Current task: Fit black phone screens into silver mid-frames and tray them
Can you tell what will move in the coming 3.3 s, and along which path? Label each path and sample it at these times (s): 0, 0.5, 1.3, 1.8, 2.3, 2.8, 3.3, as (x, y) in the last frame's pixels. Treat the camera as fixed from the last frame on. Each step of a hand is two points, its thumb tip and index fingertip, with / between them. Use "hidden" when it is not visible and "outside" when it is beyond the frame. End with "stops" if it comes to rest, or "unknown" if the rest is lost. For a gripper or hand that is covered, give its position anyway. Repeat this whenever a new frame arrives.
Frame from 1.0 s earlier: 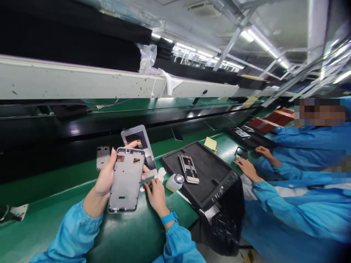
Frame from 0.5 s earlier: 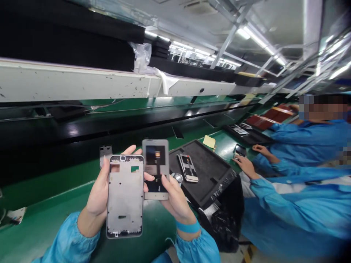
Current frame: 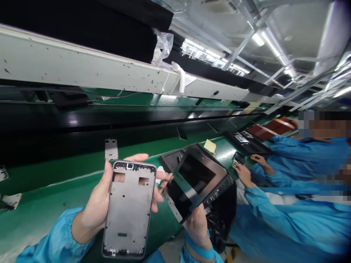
silver phone mid-frame: (129, 210) (125, 173) (130, 173) (136, 175) (131, 170) (139, 196) (137, 186)
black phone screen: (165, 183) (171, 200) (151, 186) (138, 177) (133, 167) (141, 197) (138, 186)
left hand: (112, 157)/(145, 153) (102, 141)/(135, 144) (123, 160)/(127, 145) (140, 165)/(137, 151) (134, 154)/(136, 145) (146, 160)/(159, 169) (142, 152)/(145, 156)

